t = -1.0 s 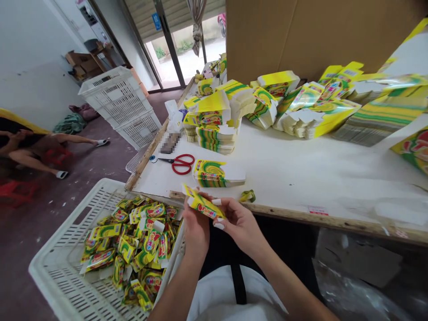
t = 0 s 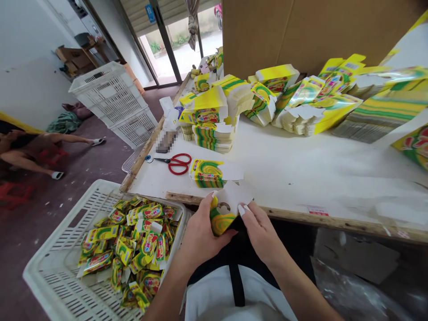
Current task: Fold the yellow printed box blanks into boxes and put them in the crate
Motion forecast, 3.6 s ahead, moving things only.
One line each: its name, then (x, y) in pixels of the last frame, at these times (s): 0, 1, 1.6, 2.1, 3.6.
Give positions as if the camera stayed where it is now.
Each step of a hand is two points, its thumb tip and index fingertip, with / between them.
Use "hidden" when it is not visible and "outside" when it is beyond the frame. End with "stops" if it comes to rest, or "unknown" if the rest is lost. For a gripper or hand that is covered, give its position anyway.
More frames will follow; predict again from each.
yellow printed box blank: (223, 215) (219, 218) (217, 216) (213, 218) (190, 214)
left hand: (230, 229)/(214, 195) (223, 232)/(212, 204) (219, 230)/(212, 203) (222, 227)/(214, 201) (158, 214)/(194, 192)
right hand: (236, 205)/(222, 203) (236, 224)/(221, 222) (235, 220)/(224, 219) (224, 213)/(213, 199) (200, 235)/(200, 219)

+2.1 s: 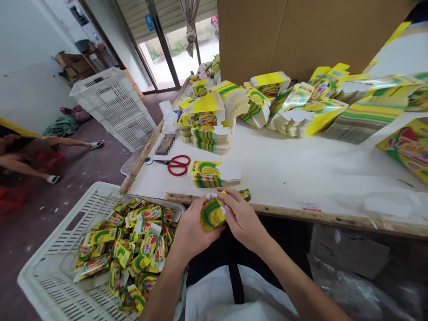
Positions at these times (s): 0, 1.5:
yellow printed box blank: (213, 214) (191, 210)
left hand: (221, 224)/(214, 199) (160, 210)/(194, 190)
right hand: (223, 210)/(213, 196) (200, 231)/(200, 216)

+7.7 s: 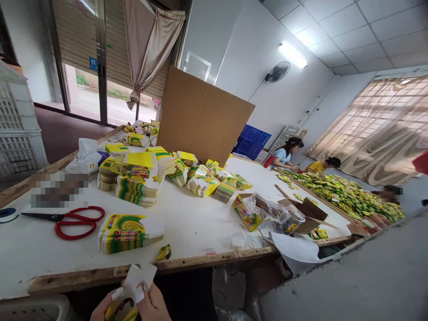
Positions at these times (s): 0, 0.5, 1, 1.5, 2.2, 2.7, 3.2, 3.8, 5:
yellow printed box blank: hidden (127, 306) (125, 320) (133, 314) (137, 290) (147, 300) (148, 313) (150, 320) (133, 282)

